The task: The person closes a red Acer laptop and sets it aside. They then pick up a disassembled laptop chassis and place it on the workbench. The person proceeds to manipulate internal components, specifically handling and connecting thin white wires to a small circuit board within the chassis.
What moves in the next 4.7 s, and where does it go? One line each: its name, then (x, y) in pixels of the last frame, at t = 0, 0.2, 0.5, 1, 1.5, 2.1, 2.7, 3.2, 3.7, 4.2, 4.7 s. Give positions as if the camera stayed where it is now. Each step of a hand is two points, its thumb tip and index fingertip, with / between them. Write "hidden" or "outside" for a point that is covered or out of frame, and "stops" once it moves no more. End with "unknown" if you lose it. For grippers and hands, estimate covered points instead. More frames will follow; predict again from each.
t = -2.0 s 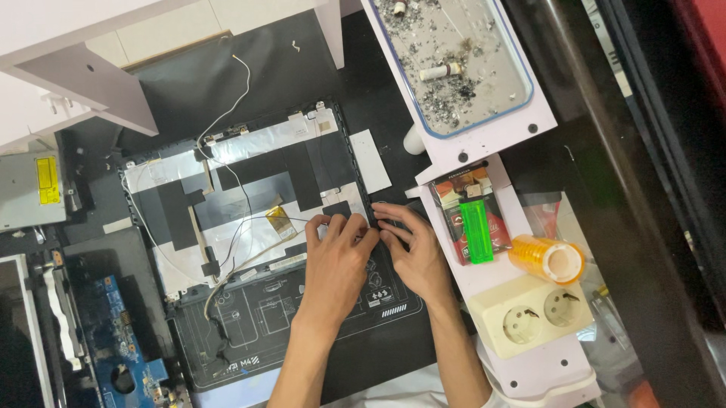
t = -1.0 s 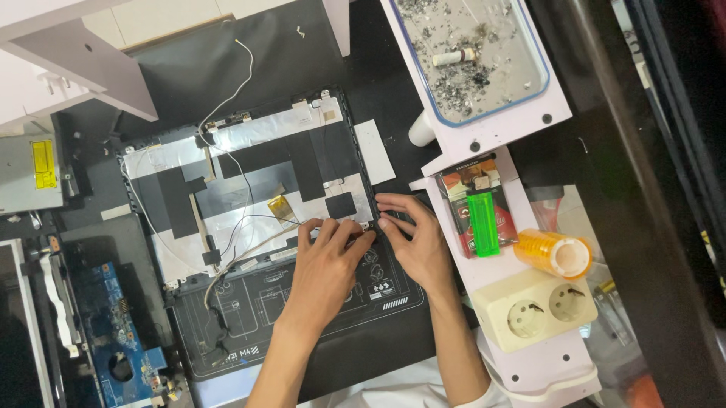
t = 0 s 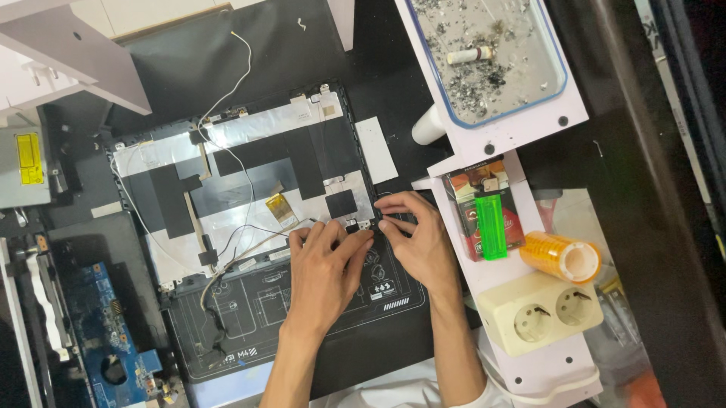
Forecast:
left hand: (369, 246)/(370, 233) (366, 235)/(367, 225) (370, 221)/(371, 212) (372, 223)/(370, 214) (365, 235)/(372, 218) (354, 250)/(371, 223) (356, 244)/(369, 222) (351, 250)/(370, 230) (361, 238)/(369, 233) (358, 236)/(360, 230) (359, 239)/(362, 226)
right hand: (383, 223)/(379, 201) (385, 226)/(380, 210) (385, 227)/(379, 212) (384, 226)/(379, 209) (385, 226)/(378, 209) (382, 225)/(379, 210) (382, 225)/(379, 210) (384, 225)/(377, 209) (387, 225)/(378, 208) (389, 227)/(381, 221) (389, 230)/(380, 225)

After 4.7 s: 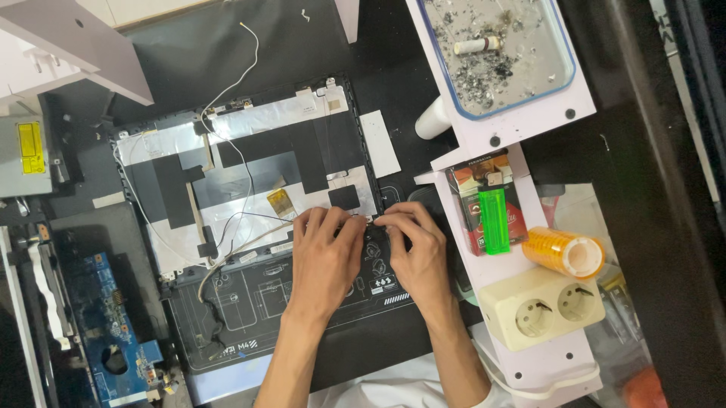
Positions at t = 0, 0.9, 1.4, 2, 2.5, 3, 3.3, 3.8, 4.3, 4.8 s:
left hand: (360, 233)/(363, 220) (354, 235)/(362, 223) (353, 244)/(368, 223) (357, 237)/(369, 228) (363, 229)/(366, 220) (354, 236)/(370, 220) (355, 229)/(369, 216) (356, 238)/(369, 221) (349, 250)/(369, 227) (354, 246)/(368, 234)
right hand: (390, 225)/(381, 219) (391, 228)/(380, 219) (391, 228)/(381, 219) (390, 226)/(382, 219) (389, 226)/(382, 219) (391, 238)/(379, 221) (390, 240)/(378, 222) (391, 241)/(379, 223) (396, 234)/(383, 222) (387, 233)/(383, 216)

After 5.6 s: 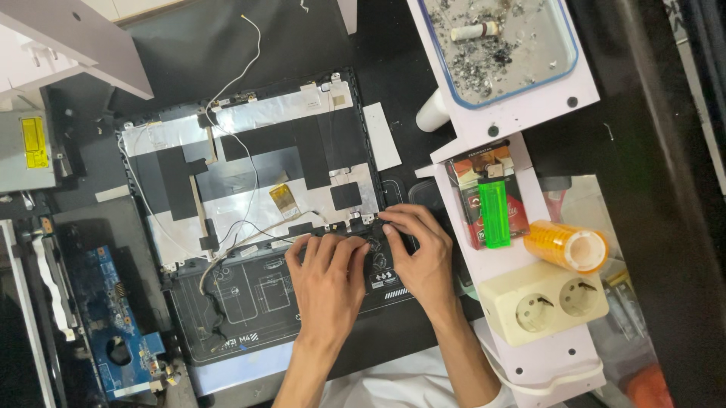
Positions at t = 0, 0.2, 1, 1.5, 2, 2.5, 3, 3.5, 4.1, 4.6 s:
left hand: (363, 247)/(361, 241) (364, 240)/(362, 237) (348, 276)/(347, 267) (307, 318)/(303, 307) (245, 362)/(236, 358) (156, 387)/(145, 390) (144, 390)/(136, 395) (143, 385)/(138, 397) (158, 375)/(151, 379) (204, 342)/(195, 342)
right hand: (388, 226)/(384, 211) (388, 226)/(384, 212) (388, 227)/(384, 216) (387, 228)/(382, 218) (385, 229)/(380, 218) (387, 229)/(381, 218) (388, 230)/(383, 219) (369, 245)/(363, 234) stops

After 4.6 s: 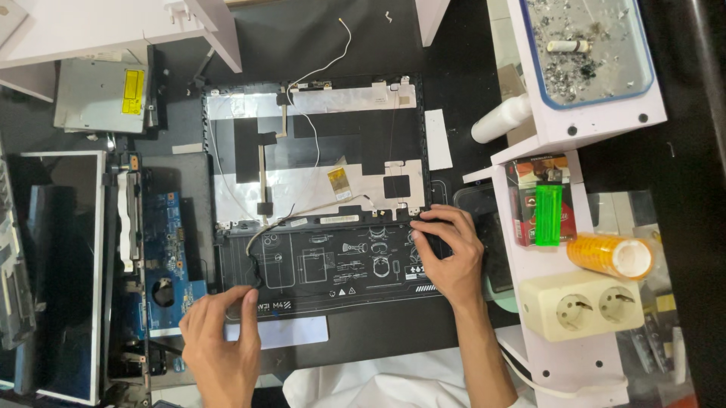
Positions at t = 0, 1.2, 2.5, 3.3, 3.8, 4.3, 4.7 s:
left hand: (254, 293)/(246, 291) (299, 244)/(284, 223) (307, 230)/(300, 210) (301, 222)/(304, 215) (297, 230)/(306, 219) stops
right hand: (416, 233)/(415, 223) (414, 226)/(415, 214) (368, 220)/(372, 212) (371, 218)/(372, 200) (330, 224)/(329, 218) (337, 224)/(326, 221) (333, 230)/(327, 224)

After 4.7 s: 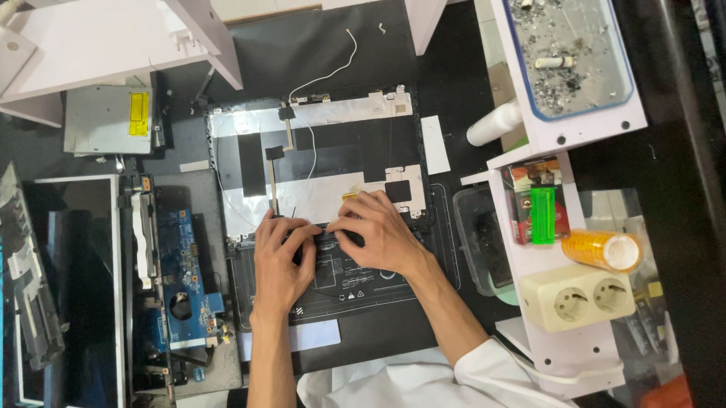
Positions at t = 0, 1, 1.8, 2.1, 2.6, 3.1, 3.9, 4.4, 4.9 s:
grey display cable with yellow connector: (323, 229) (322, 223) (322, 223) (322, 223) (322, 223) (322, 223) (321, 222) (306, 226) (301, 222)
left hand: (309, 239)/(315, 230) (256, 213)/(223, 192) (275, 224)/(244, 204) (269, 212)/(236, 193) (253, 222)/(230, 203) (265, 214)/(236, 200) (302, 234)/(304, 218) (285, 237)/(286, 228) (278, 246)/(291, 223)
right hand: (339, 237)/(333, 231) (417, 181)/(432, 152) (425, 180)/(417, 154) (428, 179)/(419, 156) (432, 176)/(421, 154) (434, 176)/(426, 153) (334, 229)/(330, 213) (326, 234)/(323, 223) (320, 235)/(308, 228)

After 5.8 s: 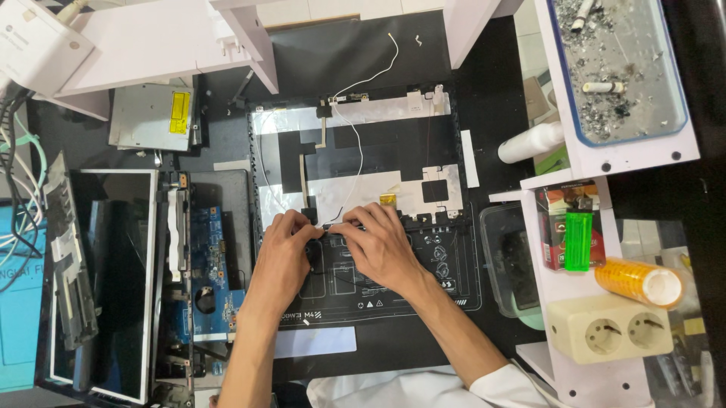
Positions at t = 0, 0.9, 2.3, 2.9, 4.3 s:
grey display cable with yellow connector: (327, 228) (316, 231) (301, 231) stops
left hand: (301, 247)/(318, 229) (292, 236)/(296, 228) (272, 256)/(286, 231) (277, 243)/(283, 232) (281, 248)/(277, 234)
right hand: (348, 237)/(335, 228) (357, 243)/(327, 233) (320, 251)/(299, 234) stops

